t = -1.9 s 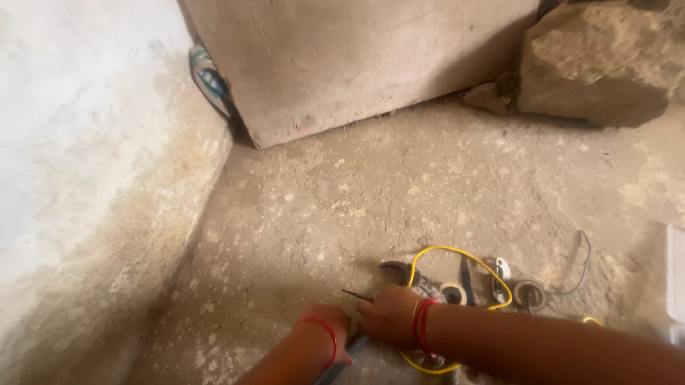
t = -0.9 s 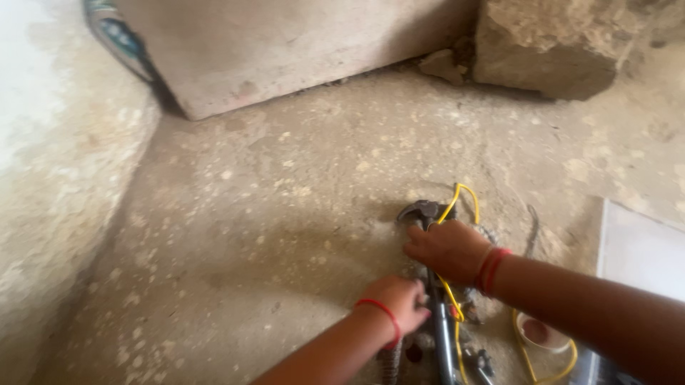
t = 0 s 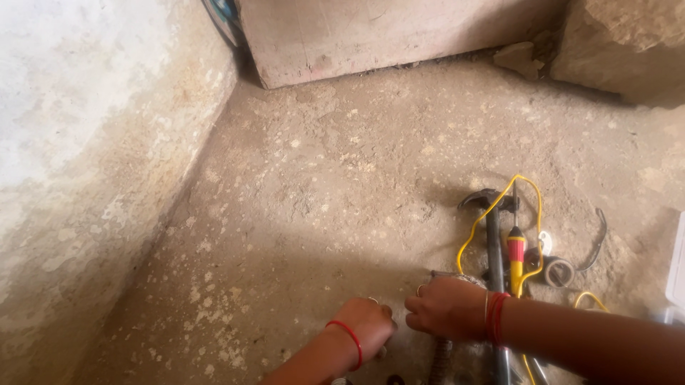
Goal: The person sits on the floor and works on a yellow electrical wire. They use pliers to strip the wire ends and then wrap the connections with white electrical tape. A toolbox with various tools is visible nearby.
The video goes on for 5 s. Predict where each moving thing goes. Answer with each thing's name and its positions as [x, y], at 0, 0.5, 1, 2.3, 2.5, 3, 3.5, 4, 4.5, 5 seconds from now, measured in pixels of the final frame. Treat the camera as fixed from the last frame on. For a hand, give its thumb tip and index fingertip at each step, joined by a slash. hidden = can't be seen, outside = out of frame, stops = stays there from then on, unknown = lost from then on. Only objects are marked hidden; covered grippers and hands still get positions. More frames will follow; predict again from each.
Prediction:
checked cloth rag: [455, 281] [451, 320] hidden outside outside outside outside outside outside outside
left hand: [381, 347]/[381, 336] [376, 344]/[369, 325] [441, 319]/[428, 307] outside outside outside outside/[348, 378] outside/[373, 384] outside outside
right hand: [430, 325]/[431, 320] [397, 382]/[400, 368] [468, 299]/[477, 293] outside outside outside outside outside outside outside

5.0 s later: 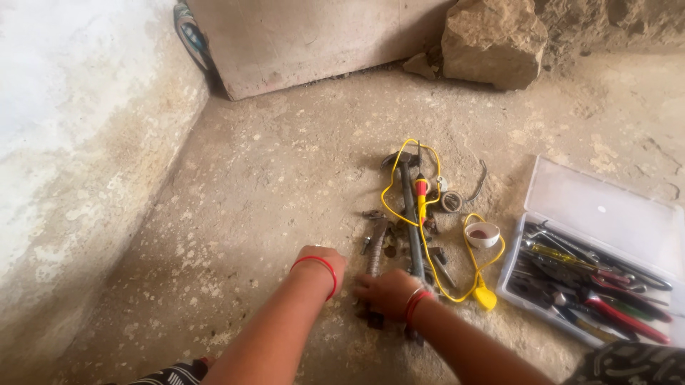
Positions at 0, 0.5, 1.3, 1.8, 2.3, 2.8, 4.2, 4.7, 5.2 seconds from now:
checked cloth rag: [428, 302] [434, 278] [527, 133] [517, 131] [490, 171] [504, 207] [537, 287] [515, 323] [498, 298]
ribbed steel rod: [375, 257] [428, 305] stops
left hand: [327, 286]/[334, 273] [344, 243]/[350, 232] [398, 67]/[455, 10] [367, 50]/outside [408, 99]/[476, 60] [445, 113]/[539, 93] [495, 208]/[564, 165] [517, 259]/[547, 237] [479, 231]/[480, 216]
right hand: [375, 309]/[362, 291] [401, 240]/[400, 238] [514, 53]/[490, 47] [531, 87]/[524, 56] [511, 96]/[509, 88] [538, 129]/[540, 82] [614, 206]/[613, 212] [548, 290]/[548, 279] [522, 285]/[540, 270]

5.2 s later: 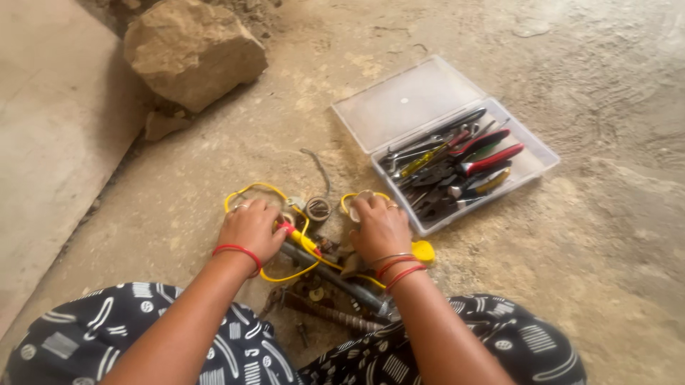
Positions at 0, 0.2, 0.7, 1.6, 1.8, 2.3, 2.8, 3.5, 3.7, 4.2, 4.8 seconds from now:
checked cloth rag: [354, 260] [348, 262] [341, 275] [344, 259] [343, 258] [335, 265] [330, 259] [346, 206] [341, 203] [330, 201] [330, 208]
left hand: [289, 228]/[277, 214] [285, 251]/[274, 249] [316, 354]/[303, 343] [309, 348]/[301, 328] [345, 320]/[345, 306] [364, 324]/[355, 310] [296, 250]/[285, 239] [308, 237]/[309, 236] [318, 247]/[318, 246] stops
right hand: [357, 230]/[354, 206] [351, 231]/[349, 210] [351, 259]/[341, 236] [362, 269]/[360, 256] [362, 269]/[359, 256] [348, 269]/[343, 258] [348, 257]/[348, 243] [346, 215]/[351, 196] [342, 211]/[342, 187] [331, 212]/[328, 183] [329, 220]/[326, 192]

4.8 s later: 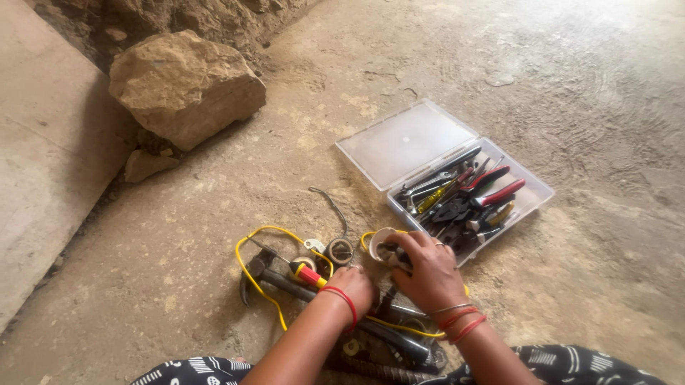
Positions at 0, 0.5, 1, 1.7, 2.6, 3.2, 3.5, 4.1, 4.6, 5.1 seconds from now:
checked cloth rag: [395, 257] [418, 241] [357, 258] [364, 243] [372, 283] [374, 272] [375, 273] [393, 255] [376, 273] [377, 271]
short steel socket: hidden [365, 245] [337, 231] [349, 226] [347, 249] [349, 250] [356, 256] stops
left hand: [367, 294]/[365, 297] [359, 225]/[374, 226] [324, 225]/[342, 220] [340, 215]/[356, 213] [335, 239]/[356, 233] [342, 228]/[363, 230] [351, 223]/[385, 225] [341, 226]/[366, 221] [354, 229]/[395, 224] [346, 233]/[379, 226]
right hand: [394, 269]/[390, 240] [414, 239]/[405, 220] [345, 254]/[341, 237] [356, 232]/[353, 226] [356, 279]/[355, 267] [358, 268]/[361, 256] [370, 257]/[369, 246] [379, 248]/[378, 235] [367, 254]/[373, 246] [371, 256]/[372, 249]

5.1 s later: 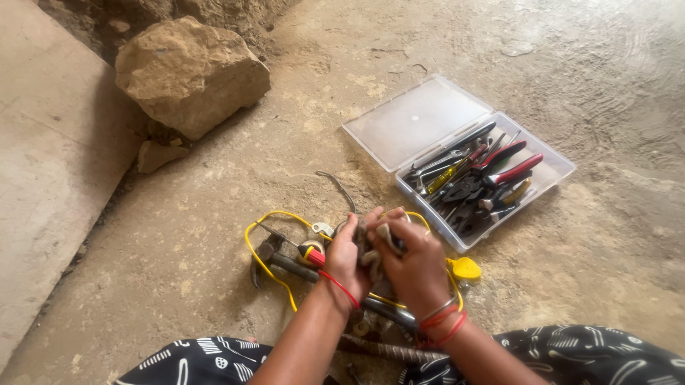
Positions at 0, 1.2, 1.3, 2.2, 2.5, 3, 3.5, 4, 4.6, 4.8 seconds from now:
checked cloth rag: [380, 252] [394, 239] [394, 240] [402, 296] [399, 297] [390, 298] [398, 297] [417, 260] [375, 264] [377, 259]
short steel socket: [362, 240] [369, 230] [371, 231] [371, 240] [365, 247] [352, 259] [373, 238] [384, 248] [348, 256] [352, 259]
left hand: [349, 215]/[384, 206] [349, 199]/[383, 226] [353, 200]/[385, 221] [350, 207]/[353, 200] [342, 219]/[346, 212] [331, 232]/[335, 227] [354, 209]/[352, 194] [388, 224]/[391, 245] [326, 219]/[374, 240] [319, 219]/[371, 238]
right hand: [374, 237]/[375, 230] [381, 242]/[377, 226] [383, 244]/[380, 229] [390, 245]/[382, 242] [383, 253]/[377, 250] [371, 266]/[365, 259] [392, 242]/[380, 243] [414, 229]/[403, 224] [361, 261]/[361, 242] [365, 251]/[363, 240]

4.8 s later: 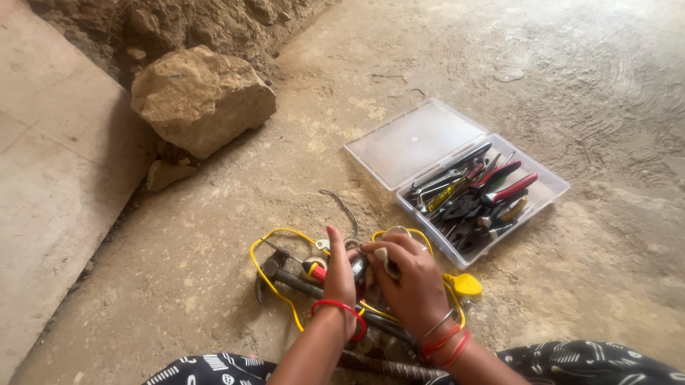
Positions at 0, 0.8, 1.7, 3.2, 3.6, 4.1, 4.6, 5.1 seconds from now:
checked cloth rag: [383, 265] [380, 261] [374, 276] [392, 266] [399, 284] [382, 271] [372, 277] [365, 276]
short steel socket: [358, 267] [355, 264] [349, 259] [379, 244] [376, 238] [362, 246] [354, 246] [352, 243]
left hand: [326, 229]/[375, 248] [316, 226]/[375, 248] [335, 228]/[347, 242] [368, 238]/[390, 198] [379, 245]/[381, 211] [355, 231]/[367, 226] [341, 233]/[364, 228] [340, 231]/[356, 225]
right hand: [372, 258]/[369, 247] [373, 252]/[368, 243] [367, 271]/[362, 257] [390, 261]/[389, 246] [411, 236]/[399, 231] [369, 268]/[368, 256] [363, 279]/[364, 266] [353, 280]/[356, 258]

